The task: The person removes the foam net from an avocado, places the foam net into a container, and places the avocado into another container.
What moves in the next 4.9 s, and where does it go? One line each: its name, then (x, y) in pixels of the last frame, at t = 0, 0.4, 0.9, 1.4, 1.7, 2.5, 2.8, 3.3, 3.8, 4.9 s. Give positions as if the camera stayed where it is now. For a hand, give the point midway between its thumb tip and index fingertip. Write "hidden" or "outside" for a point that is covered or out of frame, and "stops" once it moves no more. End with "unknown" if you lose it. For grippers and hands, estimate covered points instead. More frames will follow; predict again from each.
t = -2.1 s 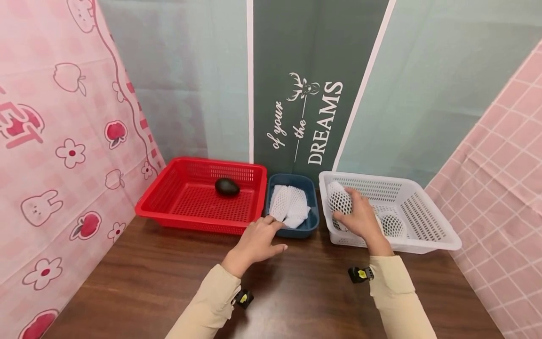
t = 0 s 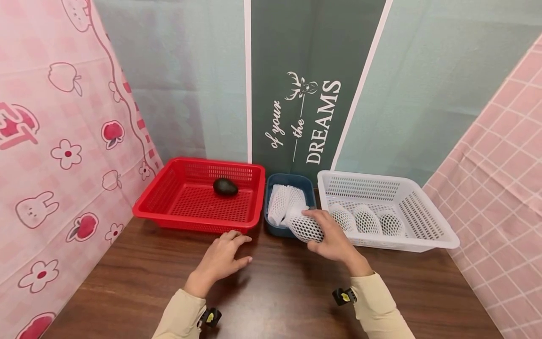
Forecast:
dark green avocado: (307, 229) (298, 236) (289, 242) (285, 247) (281, 250) (284, 248) (289, 247) stops
white foam net: (305, 227) (295, 234) (287, 240) (282, 245) (279, 249) (282, 247) (286, 246) stops
left hand: (254, 253) (248, 254) (240, 252) (234, 252) (231, 253) (233, 253) (233, 252) (238, 253) (256, 250) (267, 244)
right hand: (313, 230) (304, 238) (296, 246) (292, 251) (289, 254) (293, 248) (297, 246) (301, 247) (305, 248) (313, 252)

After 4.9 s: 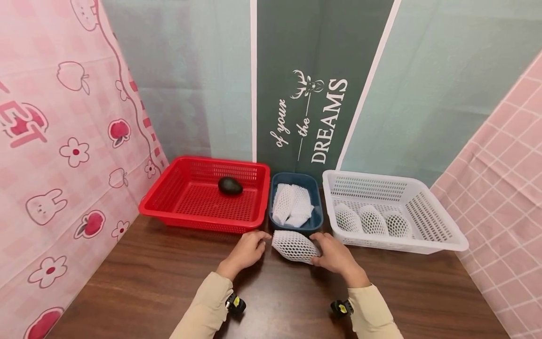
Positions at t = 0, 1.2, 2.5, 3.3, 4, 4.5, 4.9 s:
dark green avocado: (296, 248) (294, 247) (292, 249) (287, 249) (283, 250) stops
left hand: (271, 243) (281, 248) (282, 251) (281, 254) stops

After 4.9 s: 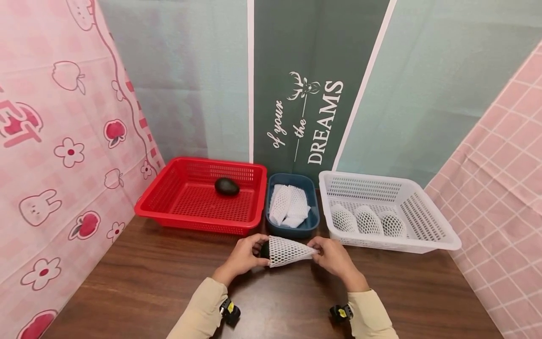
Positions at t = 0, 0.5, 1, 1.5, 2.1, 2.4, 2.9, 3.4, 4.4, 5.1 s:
dark green avocado: (276, 250) (276, 250) (276, 251) (275, 251) (265, 252) (259, 253) (258, 252) (250, 252) (235, 253) (224, 252)
white foam net: (289, 251) (290, 252) (290, 253) (293, 254) (301, 254) (305, 255) (305, 254) (303, 243) (306, 210) (301, 201)
left hand: (275, 255) (281, 253) (281, 254) (279, 255) (267, 256) (260, 257) (260, 256) (251, 257) (235, 257) (223, 257)
right hand: (317, 254) (304, 256) (301, 255) (306, 255) (318, 255) (323, 256) (322, 255) (319, 244) (325, 210) (315, 202)

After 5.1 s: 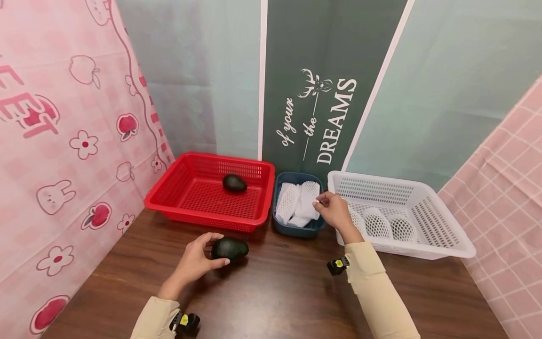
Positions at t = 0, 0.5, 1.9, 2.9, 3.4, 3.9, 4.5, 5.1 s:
dark green avocado: (230, 249) (230, 247) (235, 227) (235, 204) (213, 193) (196, 181) stops
left hand: (229, 253) (228, 250) (233, 230) (235, 206) (235, 204) (241, 213) (253, 222) (266, 225)
right hand: (323, 202) (319, 206) (284, 220) (267, 219) (266, 223) (276, 224) (299, 224) (318, 224)

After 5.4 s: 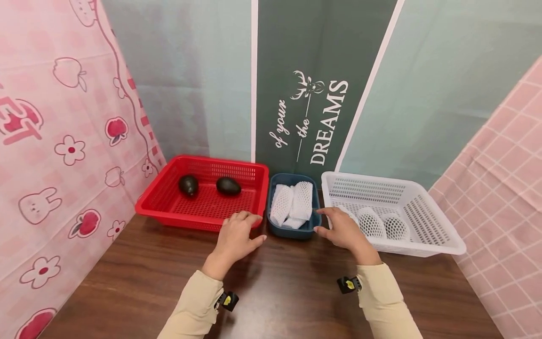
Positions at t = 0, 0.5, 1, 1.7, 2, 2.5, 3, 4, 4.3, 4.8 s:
left hand: (268, 231) (276, 235) (289, 243) (295, 252) (292, 256) (288, 257) (286, 255) (286, 249) (280, 251) (269, 254)
right hand: (324, 222) (337, 217) (345, 216) (348, 218) (346, 220) (344, 221) (344, 219) (351, 207) (349, 206) (340, 208)

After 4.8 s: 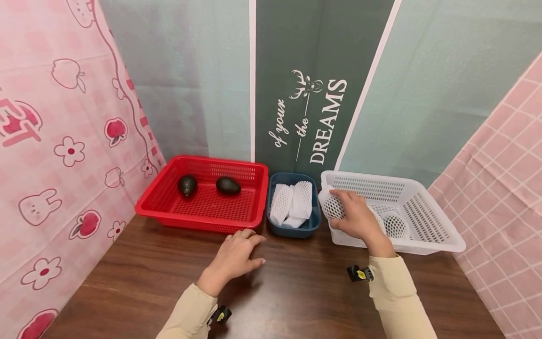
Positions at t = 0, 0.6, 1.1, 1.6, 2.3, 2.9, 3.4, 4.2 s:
avocado in white foam net: (332, 206) (318, 213) (308, 224) (300, 232) (287, 243) (280, 251) (282, 251) (286, 253)
left hand: (269, 253) (256, 253) (250, 253) (243, 254) (236, 254) (228, 254) (230, 253) (251, 258)
right hand: (339, 207) (324, 216) (315, 227) (306, 238) (295, 250) (288, 259) (289, 252) (301, 254)

